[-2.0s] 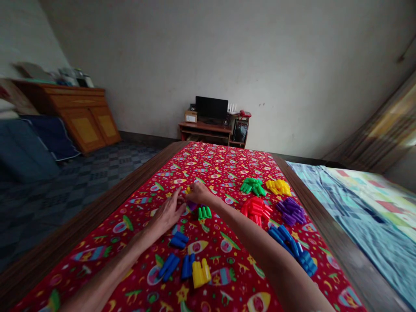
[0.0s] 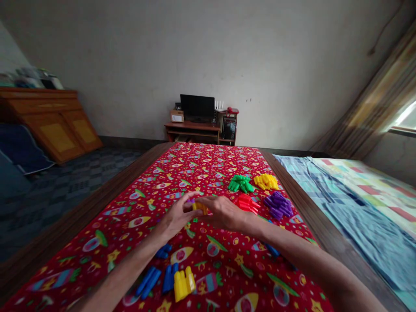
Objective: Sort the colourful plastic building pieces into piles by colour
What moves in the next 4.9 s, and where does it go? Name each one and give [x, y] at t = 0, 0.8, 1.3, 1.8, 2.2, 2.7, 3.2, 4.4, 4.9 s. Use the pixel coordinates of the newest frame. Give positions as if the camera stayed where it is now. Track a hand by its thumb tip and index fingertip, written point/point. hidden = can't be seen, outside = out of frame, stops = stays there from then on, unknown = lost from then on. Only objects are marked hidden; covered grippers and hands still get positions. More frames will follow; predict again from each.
small purple building piece: [190, 205] [190, 205] [190, 205] [190, 205] [190, 205] [190, 205] [190, 205] [220, 206] hidden
wide purple building piece: [188, 207] [188, 207] [188, 207] [188, 207] [188, 207] [188, 207] [188, 207] [177, 222] [177, 222]
left hand: [202, 208]/[199, 195] [186, 204]/[189, 202] [183, 203]/[188, 201] [174, 207]/[179, 205] [176, 220]/[181, 205] [183, 223]/[188, 211] [182, 221]/[189, 216] [181, 227]/[183, 214] [180, 227]/[183, 215]
right hand: [200, 219]/[195, 209] [265, 184]/[259, 177] [266, 184]/[263, 180] unknown

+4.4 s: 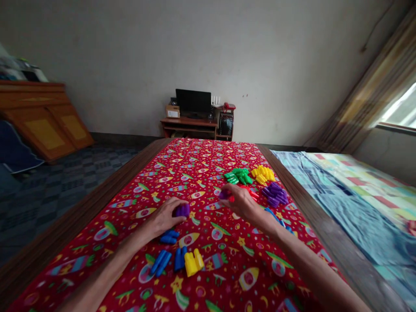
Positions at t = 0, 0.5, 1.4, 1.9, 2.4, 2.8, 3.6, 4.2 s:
wide yellow building piece: [194, 262] [194, 262] [194, 262] [194, 262] [194, 262] [205, 240] [264, 173] hidden
blue building piece: [169, 237] [169, 237] [169, 237] [169, 237] [184, 237] [201, 209] [203, 213] [203, 212]
left hand: [185, 216]/[187, 205] [185, 216]/[186, 206] [203, 221]/[208, 219] [187, 224]/[192, 215] [188, 261]/[196, 239] [207, 212]/[205, 201] [204, 217]/[207, 206] [202, 217]/[206, 206]
right hand: [223, 200]/[222, 192] [274, 197]/[273, 200] unknown

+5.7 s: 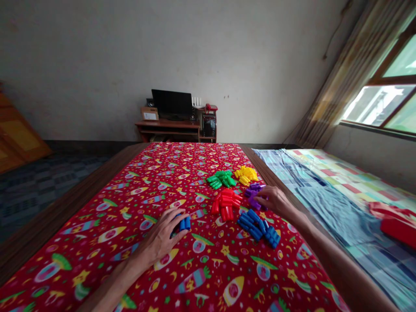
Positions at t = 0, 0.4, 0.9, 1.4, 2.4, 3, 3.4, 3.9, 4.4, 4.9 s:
blue building piece: [185, 224] [185, 223] [185, 224] [185, 223] [180, 225] [210, 195] [230, 180] hidden hidden hidden
blue building piece: hidden hidden hidden hidden hidden [182, 221] [184, 220] [188, 223] [252, 221] hidden
long blue building piece: hidden hidden hidden hidden [171, 229] [169, 226] [165, 216] [179, 227] [247, 226] hidden
pile of blue pieces: [258, 228] [258, 228] [258, 228] [258, 228] [258, 228] [258, 228] [258, 228] [258, 228] [264, 238] [263, 233]
left hand: [184, 229]/[188, 216] [184, 229]/[188, 215] [184, 228]/[188, 215] [185, 227]/[188, 215] [181, 226]/[182, 223] [176, 226]/[181, 215] [172, 213]/[176, 204] [185, 227]/[190, 221] [247, 239]/[257, 227] [240, 242]/[258, 219]
right hand: [255, 196]/[259, 200] [264, 184]/[269, 195] [257, 211]/[257, 209] [265, 195]/[266, 199] [185, 233]/[179, 227] [209, 202]/[215, 199] [228, 186]/[226, 174] [254, 241]/[250, 237] [267, 222]/[262, 221] [280, 242]/[270, 227]

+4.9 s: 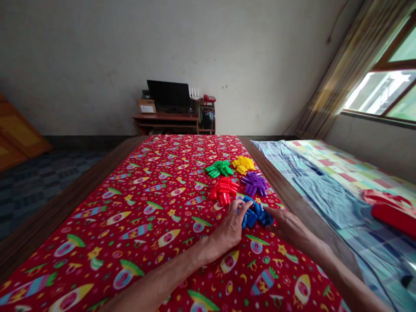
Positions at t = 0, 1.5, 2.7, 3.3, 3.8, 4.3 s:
pile of blue pieces: [255, 214] [252, 219] [252, 219] [252, 219] [252, 219] [238, 199]
left hand: [237, 224]/[252, 203] [164, 194]/[173, 190] [157, 199]/[163, 199] [157, 199]/[163, 198] [196, 220]/[205, 204] [263, 223]/[260, 218]
right hand: [273, 224]/[264, 211] [172, 260]/[173, 262] [158, 226]/[158, 225] [157, 225]/[155, 226] [272, 140]/[257, 136] [244, 151]/[235, 158]

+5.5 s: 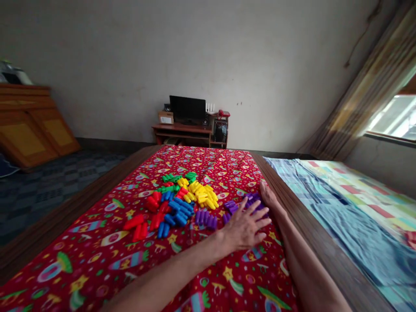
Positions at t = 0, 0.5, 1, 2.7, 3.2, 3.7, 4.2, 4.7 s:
pile of yellow pieces: [202, 194] [202, 194] [202, 194] [202, 194] [134, 224] [140, 236] stops
pile of purple pieces: [237, 211] [222, 199] [170, 242] stops
pile of blue pieces: [175, 212] [175, 212] [175, 212] [129, 240] [124, 236] [128, 231] [130, 228] [135, 216]
left hand: [263, 234]/[267, 221] [232, 202]/[235, 197] [244, 197]/[245, 188] [138, 240]/[134, 208] [140, 201]/[132, 181] [168, 177]/[169, 177] [138, 214]/[144, 199] [131, 212]/[136, 209]

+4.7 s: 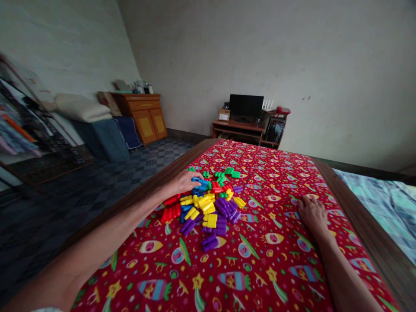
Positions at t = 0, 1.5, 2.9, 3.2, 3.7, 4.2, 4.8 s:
pile of green pieces: [224, 176] [224, 176] hidden [211, 178] stops
pile of yellow pieces: [203, 207] [203, 207] [203, 207] [203, 207] [203, 207] [192, 194] [190, 195]
pile of purple pieces: [221, 218] [221, 218] [221, 218] [235, 215] [211, 210] stops
pile of blue pieces: [198, 189] [198, 206] hidden hidden hidden hidden hidden
left hand: [199, 185]/[201, 183] [207, 166]/[211, 170] unknown

